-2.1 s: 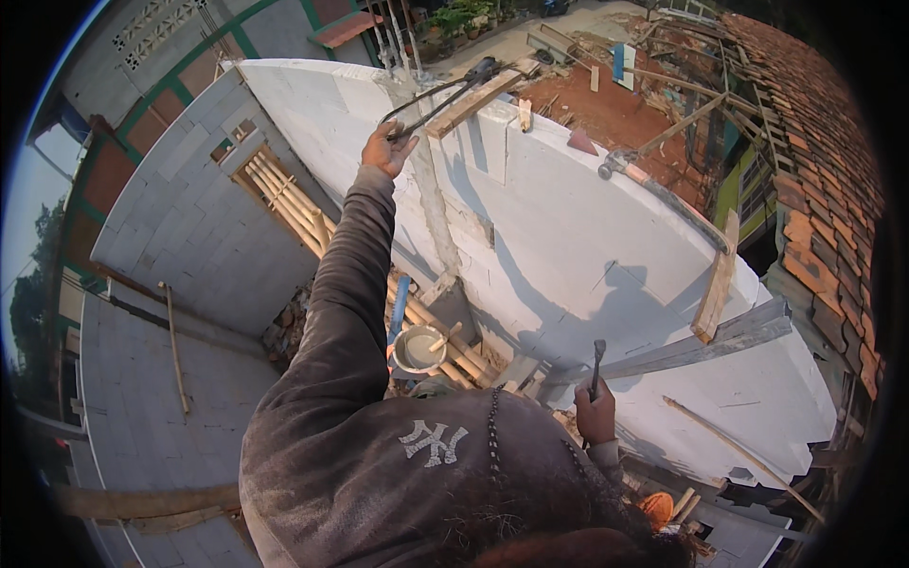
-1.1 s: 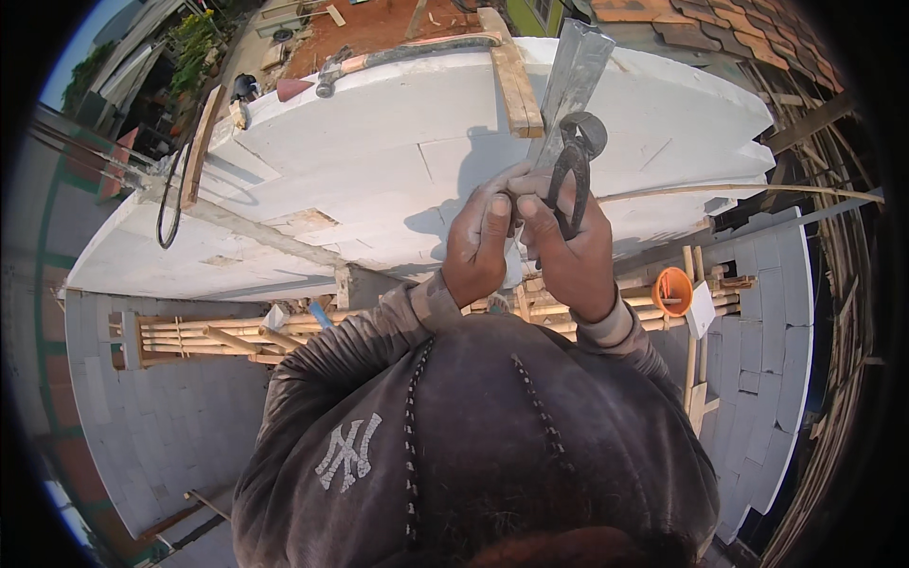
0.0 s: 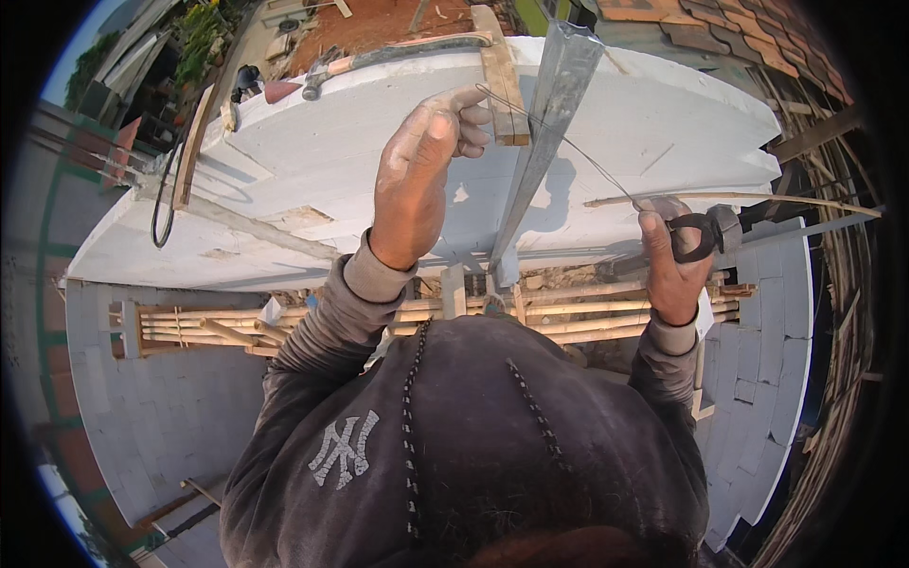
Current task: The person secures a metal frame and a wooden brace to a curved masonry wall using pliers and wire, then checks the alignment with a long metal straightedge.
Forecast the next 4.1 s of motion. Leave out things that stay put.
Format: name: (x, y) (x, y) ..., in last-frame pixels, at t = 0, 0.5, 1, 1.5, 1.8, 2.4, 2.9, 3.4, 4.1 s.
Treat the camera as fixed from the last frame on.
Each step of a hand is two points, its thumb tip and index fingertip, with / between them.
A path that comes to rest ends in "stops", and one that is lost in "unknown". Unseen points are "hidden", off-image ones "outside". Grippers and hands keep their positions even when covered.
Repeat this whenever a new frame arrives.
steel pincer pliers: (699, 233) (630, 78) (616, 82) (613, 161) (599, 176) (605, 118) (607, 140) (604, 146) (599, 163)
thin piece of tie wire: (565, 139) (530, 119) (504, 105) (506, 108) (507, 107) (505, 114) (503, 113) (503, 112) (508, 131)
left hand: (436, 111)/(485, 104) (456, 94)/(448, 53) (478, 134)/(481, 126) (491, 142)/(492, 152) (490, 140)/(489, 149) (506, 151)/(498, 136) (503, 154)/(497, 137) (506, 157)/(511, 160) (501, 149)/(495, 152)
right hand: (639, 218)/(641, 206) (616, 84)/(607, 76) (590, 95)/(575, 95) (579, 152)/(567, 143) (567, 159)/(558, 146) (575, 112)/(564, 105) (556, 148)/(563, 120) (548, 147)/(559, 122) (557, 151)/(560, 132)

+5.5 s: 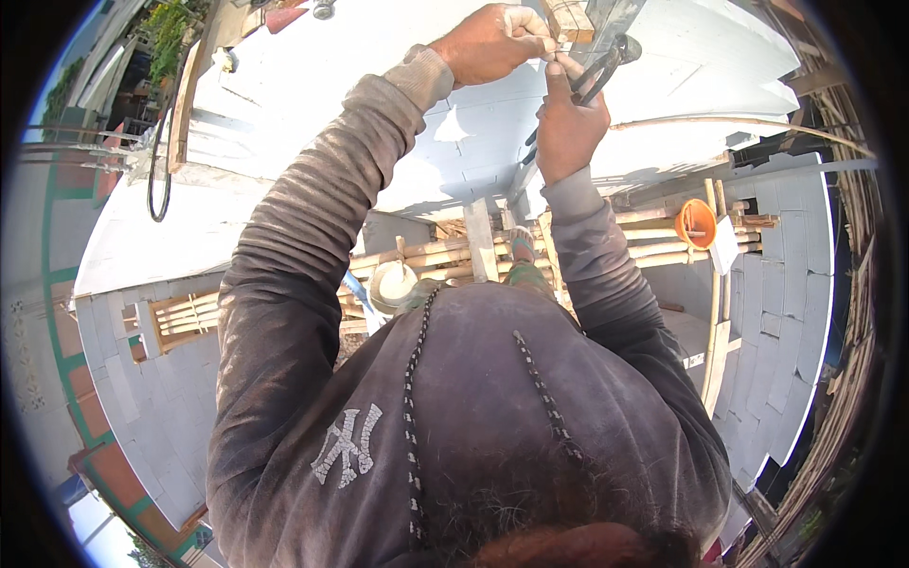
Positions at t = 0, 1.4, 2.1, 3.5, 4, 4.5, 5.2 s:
steel pincer pliers: (588, 85) (589, 89) (606, 143) (494, 76) (493, 70) (486, 93) (515, 66)
thin piece of tie wire: (557, 40) (558, 35) hidden (527, 26) (528, 30) (536, 37) (550, 31)
left hand: (544, 54)/(542, 51) (543, 39)/(541, 37) (545, 49)/(560, 48) (545, 6)/(569, 4) (559, 13)/(580, 7) (565, 19)/(597, 11) (563, 69)/(531, 20)
right hand: (552, 68)/(549, 63) (549, 63)/(542, 66) (564, 134)/(570, 137) (472, 106)/(488, 86) (463, 95)/(458, 93) (473, 101)/(439, 127) (439, 121)/(447, 104)

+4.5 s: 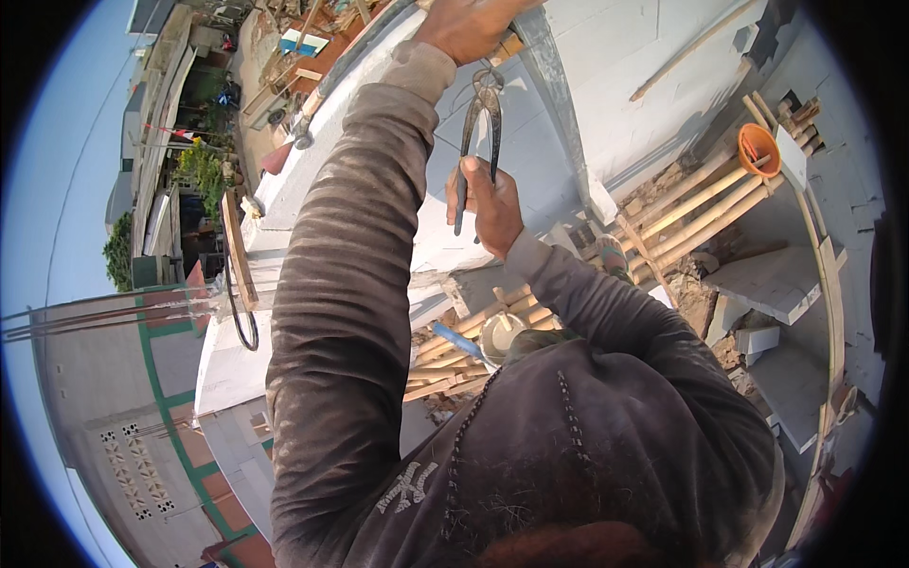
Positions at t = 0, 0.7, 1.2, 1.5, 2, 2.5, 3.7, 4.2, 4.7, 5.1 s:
steel pincer pliers: (480, 142) (500, 96) (494, 93) (509, 89) (520, 86) (523, 86) (622, 234) (703, 323) (676, 280) (662, 262)
left hand: (506, 29)/(525, 3) (522, 87)/(467, 57) (499, 92)/(493, 85) (500, 97)/(514, 99) (533, 80)/(515, 74) (537, 87)/(519, 74) unknown
right hand: (471, 157)/(457, 194) (461, 183)/(462, 163) (460, 163)/(457, 144) (476, 173)/(467, 161) (474, 161)/(482, 158) (487, 154)/(476, 151) (630, 249)/(638, 255) (694, 315)/(692, 329) (668, 281)/(667, 293) (652, 260)/(655, 274)

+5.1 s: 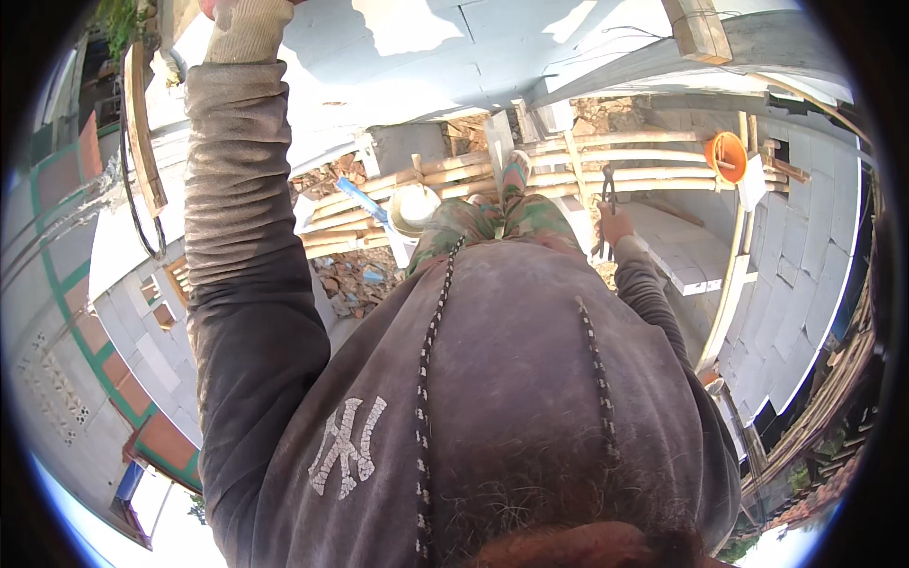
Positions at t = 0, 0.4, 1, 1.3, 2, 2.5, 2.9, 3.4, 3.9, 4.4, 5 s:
steel pincer pliers: (608, 207) (599, 197) (603, 119) (605, 78) (598, 41) (595, 35) (557, 34) (555, 55) (563, 73) (597, 52) (567, 68)
thin piece of tie wire: (646, 34) (646, 34) (646, 34) (646, 34) (646, 28) (640, 23) (659, 29) (683, 53) (683, 52) (664, 32) (675, 50)
right hand: (600, 202)/(596, 213) (596, 194)/(589, 205) (594, 151)/(588, 119) (575, 105)/(568, 91) (558, 58)/(588, 47) (563, 51)/(580, 46) (542, 32)/(507, 23) (498, 51)/(485, 66) (493, 80)/(561, 65) (557, 79)/(541, 65) (516, 62)/(507, 90)

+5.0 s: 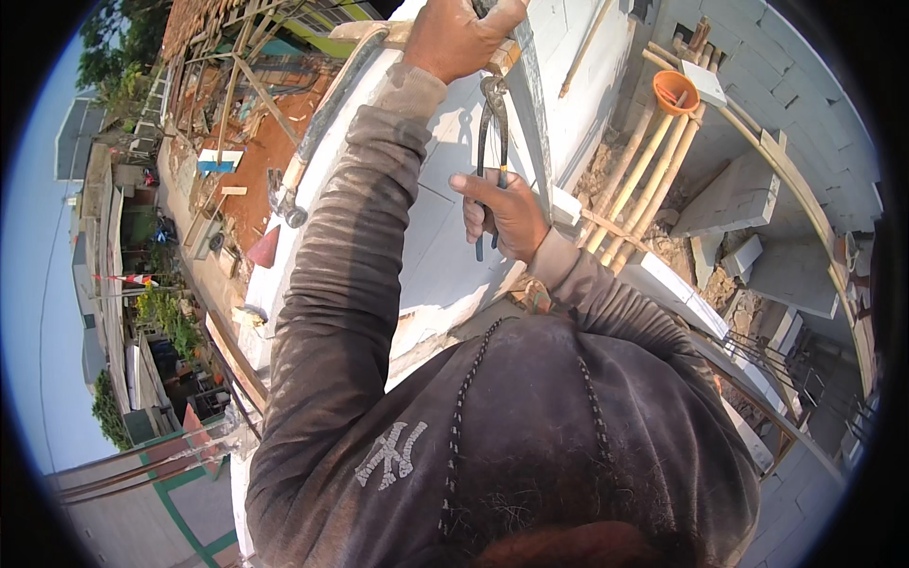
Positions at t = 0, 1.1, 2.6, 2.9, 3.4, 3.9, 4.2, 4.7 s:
steel pincer pliers: (491, 156) (486, 166) (481, 158) (486, 160) (500, 159) (490, 157) (492, 130) (476, 124)
left hand: (505, 24)/(523, 8) (506, 28)/(531, 10) (507, 26)/(526, 8) (503, 25)/(527, 10) (500, 29)/(526, 6) (506, 29)/(530, 12) (503, 29)/(526, 14) (500, 32)/(500, 24)
right hand: (463, 182)/(478, 204) (464, 178)/(458, 207) (494, 143)/(454, 181) (493, 145)/(474, 194) (467, 182)/(487, 199) (458, 174)/(476, 173) (473, 155)/(465, 151) (438, 130)/(438, 144)

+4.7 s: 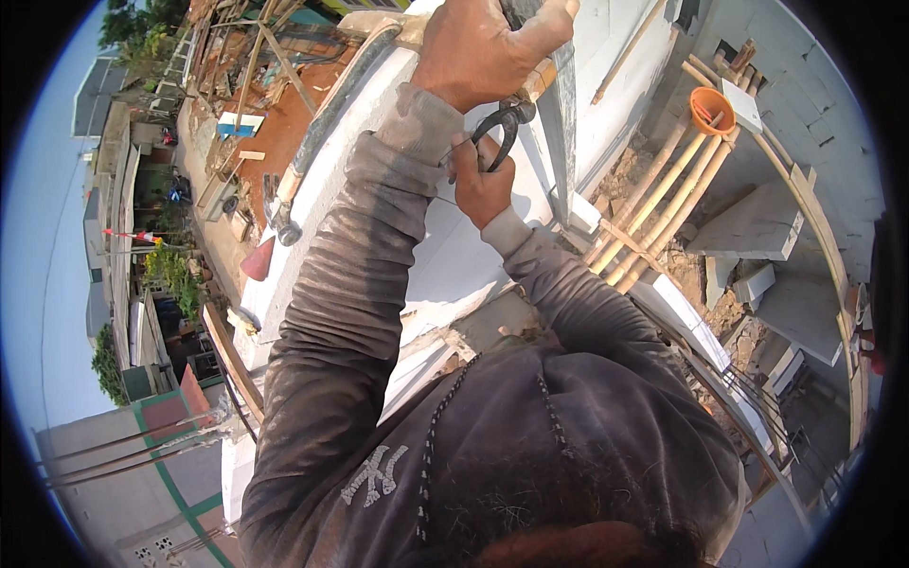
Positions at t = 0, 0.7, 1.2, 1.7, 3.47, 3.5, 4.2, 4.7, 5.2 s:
steel pincer pliers: (497, 136) (499, 181) (514, 150) (484, 187) (509, 150) (509, 150) (480, 132) (481, 142) (492, 168)
thin piece of tie wire: (523, 99) (519, 100) (517, 100) (514, 102) (506, 97) (504, 97) (485, 96) (491, 101) (498, 97)
left hand: (534, 41)/(536, 33) (546, 39)/(553, 37) (540, 44)/(547, 39) (538, 49)/(549, 34) (504, 40)/(521, 31) (506, 40)/(523, 30) (498, 42)/(528, 6) (496, 35)/(533, 9) (502, 39)/(543, 5)
right hand: (455, 140)/(453, 154) (458, 224)/(461, 220) (494, 177)/(496, 160) (495, 167)/(470, 232) (506, 190)/(511, 164) (506, 190)/(513, 161) (463, 134)/(457, 144) (454, 154)/(450, 186) (458, 202)/(471, 185)

